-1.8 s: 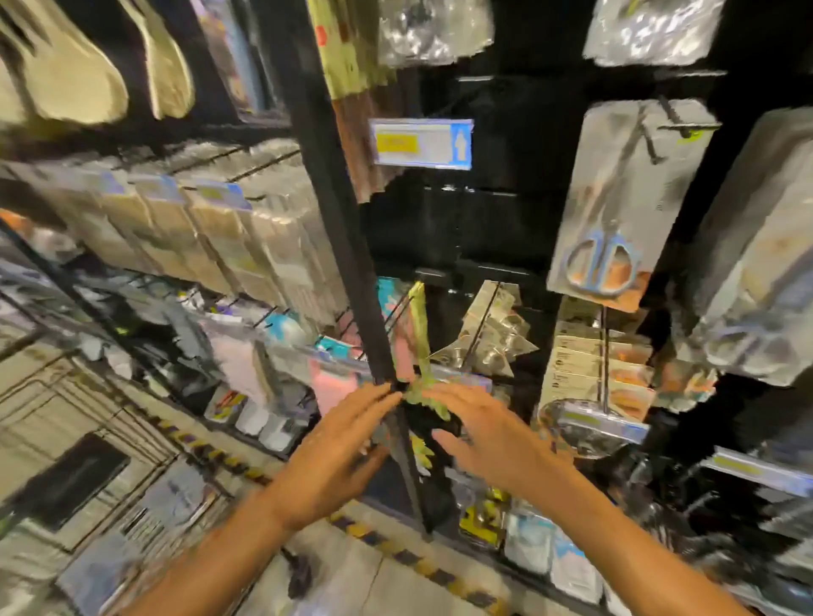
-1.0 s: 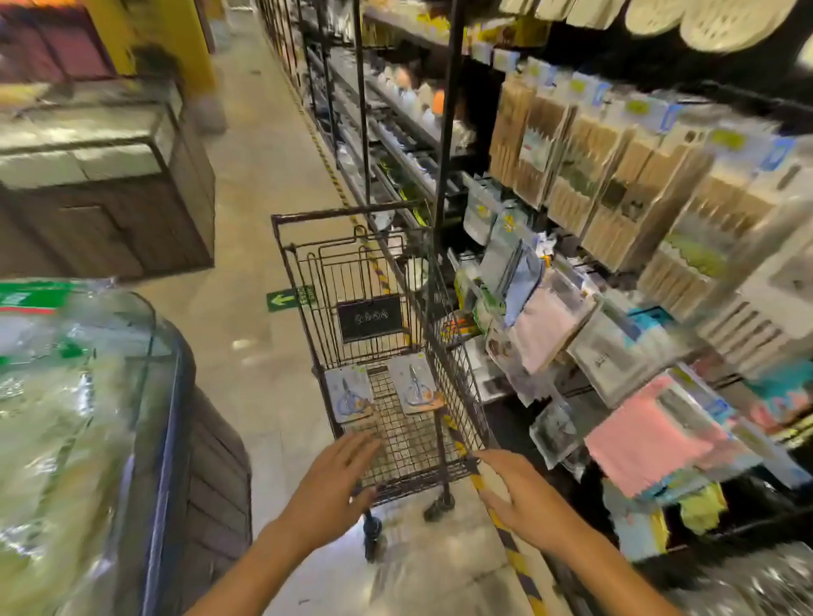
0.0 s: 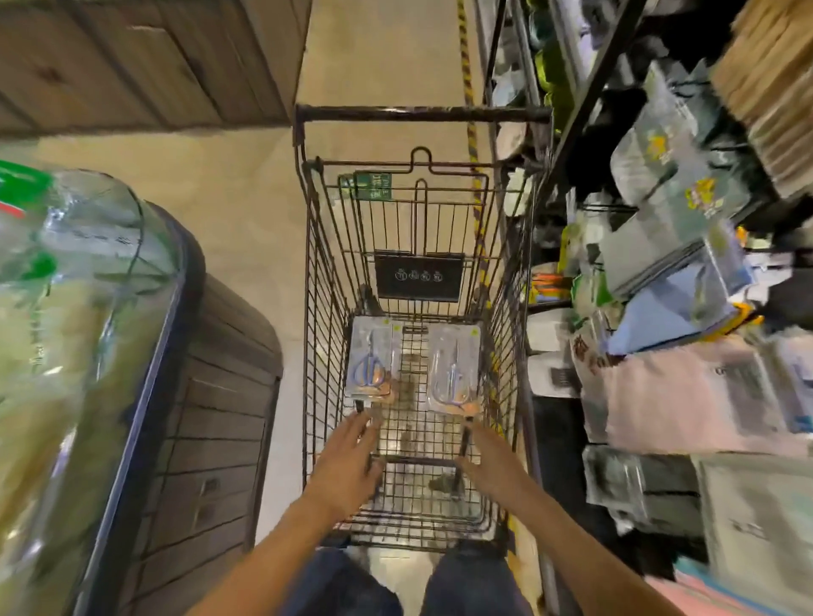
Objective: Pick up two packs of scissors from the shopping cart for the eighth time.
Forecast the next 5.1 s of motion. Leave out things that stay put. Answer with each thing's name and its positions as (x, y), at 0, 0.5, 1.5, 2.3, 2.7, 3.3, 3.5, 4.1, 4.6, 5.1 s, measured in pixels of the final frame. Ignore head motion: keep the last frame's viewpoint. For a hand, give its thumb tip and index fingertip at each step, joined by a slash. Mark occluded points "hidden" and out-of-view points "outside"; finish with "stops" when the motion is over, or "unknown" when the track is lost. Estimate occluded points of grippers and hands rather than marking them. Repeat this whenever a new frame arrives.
pack of blue-handled scissors: (453, 368) (453, 368) (443, 373) (393, 381) (380, 371) (384, 374) (386, 367) (330, 390) outside hidden
pack of blue-handled scissors: hidden hidden (444, 355) (444, 355) (448, 364) (436, 383) (432, 393) (421, 488) outside hidden
left hand: (381, 456)/(378, 409) (387, 431)/(386, 403) (395, 421)/(395, 393) (387, 396)/(375, 357) (378, 390)/(363, 350) (378, 390)/(370, 351) (376, 387)/(370, 343) (289, 423)/(299, 339) outside unknown
right hand: (451, 456)/(461, 417) (442, 427)/(456, 404) (442, 394)/(460, 374) (429, 390)/(446, 374) (436, 384)/(471, 368) (431, 406)/(453, 387) (429, 414)/(452, 396) (415, 534)/(463, 496) outside unknown

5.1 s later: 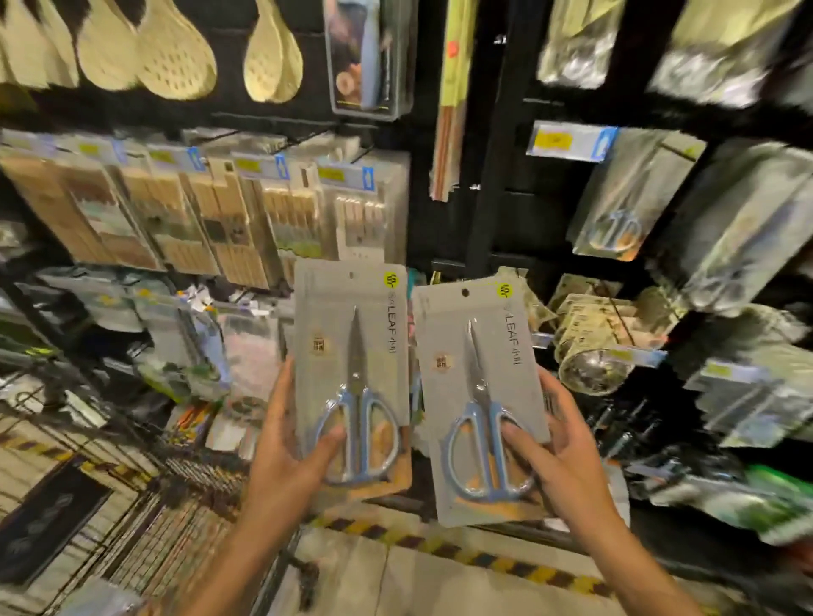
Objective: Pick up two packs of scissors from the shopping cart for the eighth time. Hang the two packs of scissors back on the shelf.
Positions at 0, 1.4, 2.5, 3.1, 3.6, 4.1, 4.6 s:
pack of blue-handled scissors: (353, 378) (584, 254) (568, 216) (558, 212) (582, 225) (620, 252) (642, 269)
pack of blue-handled scissors: (483, 400) (732, 269) (665, 238) (641, 216) (731, 134) stops
left hand: (340, 429)/(291, 358) (627, 278)/(598, 204) (601, 241)/(569, 167) (587, 239)/(556, 167) (631, 242)/(587, 174) (635, 270)/(613, 199) (649, 285)/(640, 211)
right hand: (502, 430)/(524, 370) (749, 293)/(801, 241) (680, 258)/(724, 223) (650, 245)/(695, 202) (652, 246)/(659, 206) (679, 276)/(707, 229) (695, 293)/(723, 249)

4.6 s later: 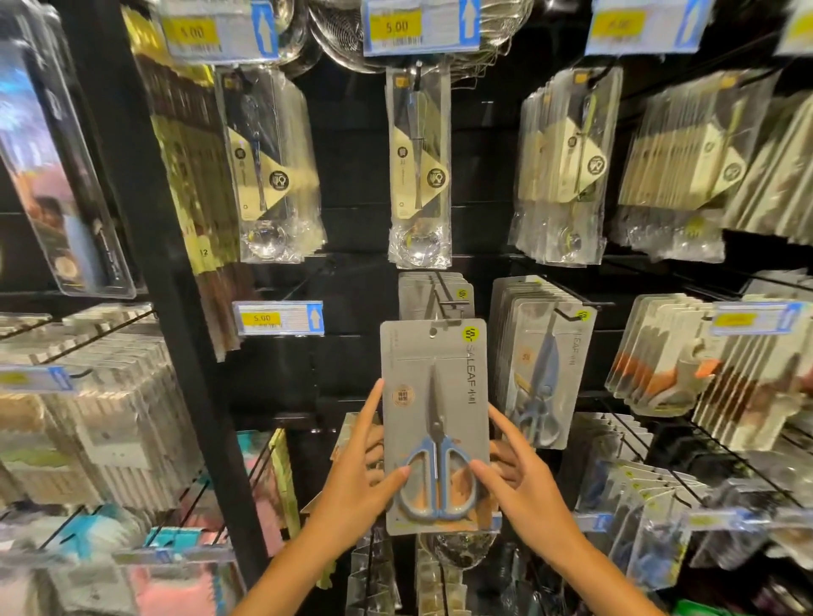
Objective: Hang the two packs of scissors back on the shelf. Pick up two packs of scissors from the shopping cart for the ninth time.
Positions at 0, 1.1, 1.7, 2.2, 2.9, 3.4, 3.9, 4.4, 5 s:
pack of blue-handled scissors: (436, 425) (438, 365) (435, 342) stops
left hand: (415, 464)/(379, 381) (433, 389)/(398, 332) (375, 521)/(373, 462) outside unknown
right hand: (472, 463)/(484, 406) (457, 388)/(480, 344) (430, 512)/(418, 473) outside outside outside outside outside outside

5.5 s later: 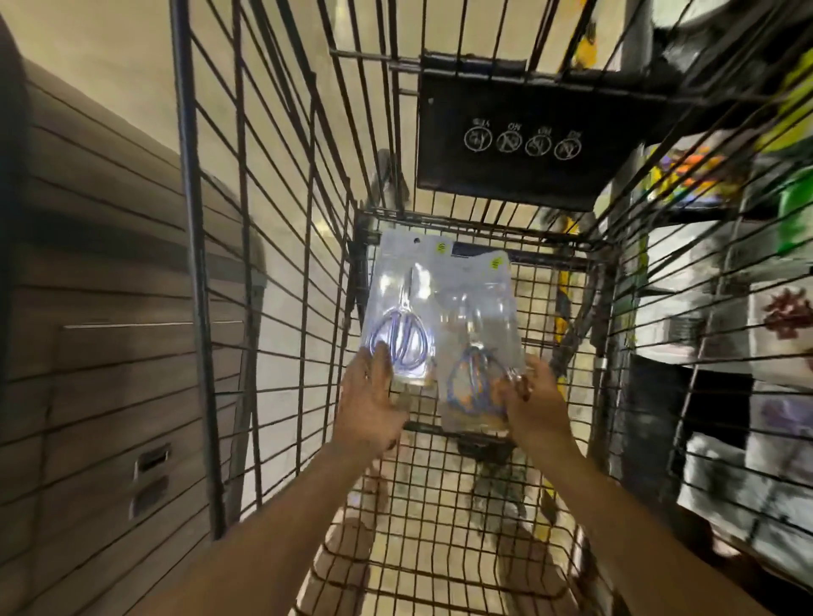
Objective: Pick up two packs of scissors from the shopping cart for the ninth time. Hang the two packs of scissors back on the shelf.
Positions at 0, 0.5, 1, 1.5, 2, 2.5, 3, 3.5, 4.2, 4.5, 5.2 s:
pack of blue-handled scissors: (478, 343) (516, 364) (525, 389) outside hidden hidden hidden hidden hidden hidden hidden
pack of blue-handled scissors: (408, 305) (431, 321) (438, 376) hidden hidden hidden hidden hidden hidden hidden hidden
left hand: (412, 388)/(377, 341) (426, 355)/(367, 289) (412, 385)/(412, 340) outside/(285, 555) unknown
right hand: (502, 373)/(509, 356) (532, 412)/(549, 385) (546, 438)/(563, 403) outside unknown

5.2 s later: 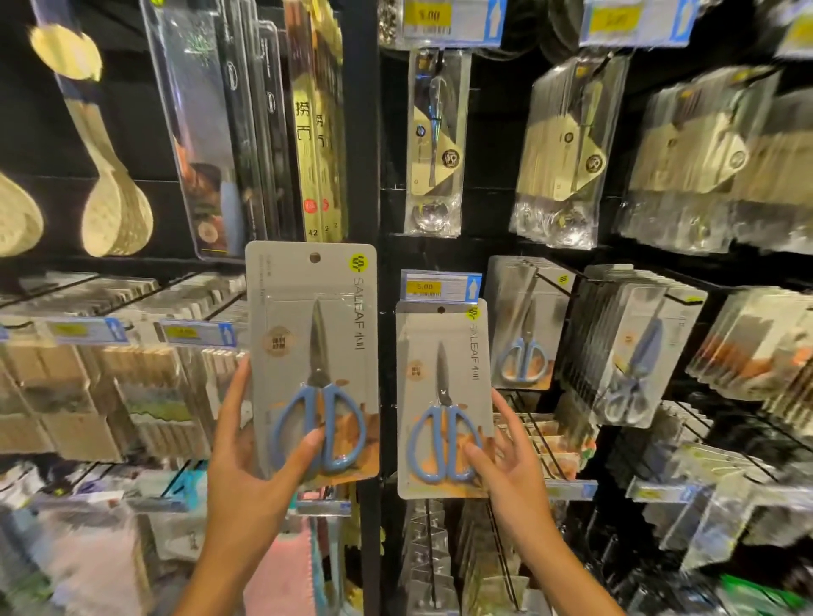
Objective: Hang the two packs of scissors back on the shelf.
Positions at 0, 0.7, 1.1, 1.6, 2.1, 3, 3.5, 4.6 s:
pack of blue-handled scissors: (443, 399) (435, 374) (437, 372) (430, 344) (424, 323) (433, 261) stops
pack of blue-handled scissors: (314, 363) (320, 354) (320, 351) (328, 334) (332, 308) (378, 348) (444, 387) (435, 374)
left hand: (317, 437)/(245, 360) (324, 428)/(254, 350) (325, 425)/(255, 347) (330, 404)/(266, 329) (333, 384)/(272, 313) (380, 422)/(319, 342) (363, 314)/(332, 260) (384, 295)/(366, 238)
right hand: (464, 443)/(489, 393) (455, 415)/(478, 367) (459, 409)/(481, 366) (447, 385)/(448, 384) (435, 357)/(437, 370) (402, 433)/(428, 351) (468, 458)/(493, 389) (458, 435)/(473, 385)

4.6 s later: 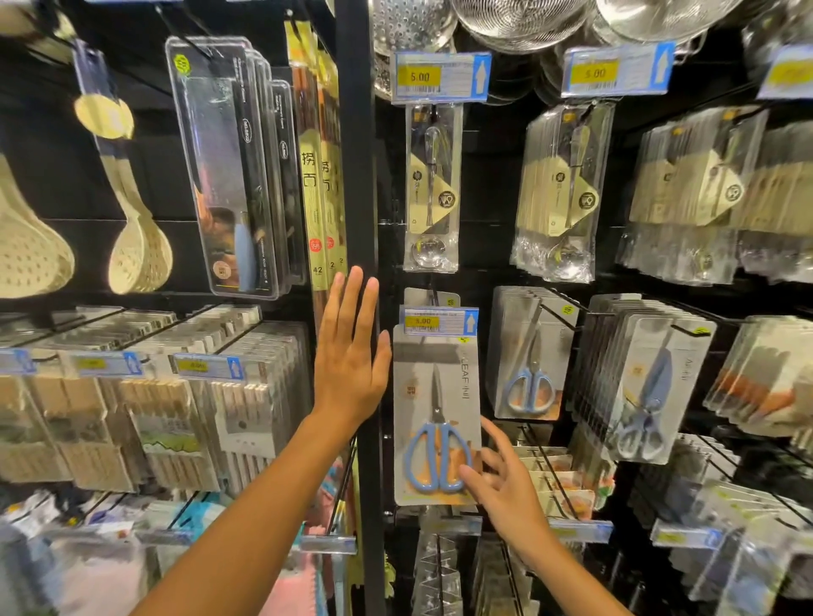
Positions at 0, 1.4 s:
pack of blue-handled scissors: (437, 406) (430, 359)
right hand: (461, 471)/(475, 419) (446, 400)/(457, 376)

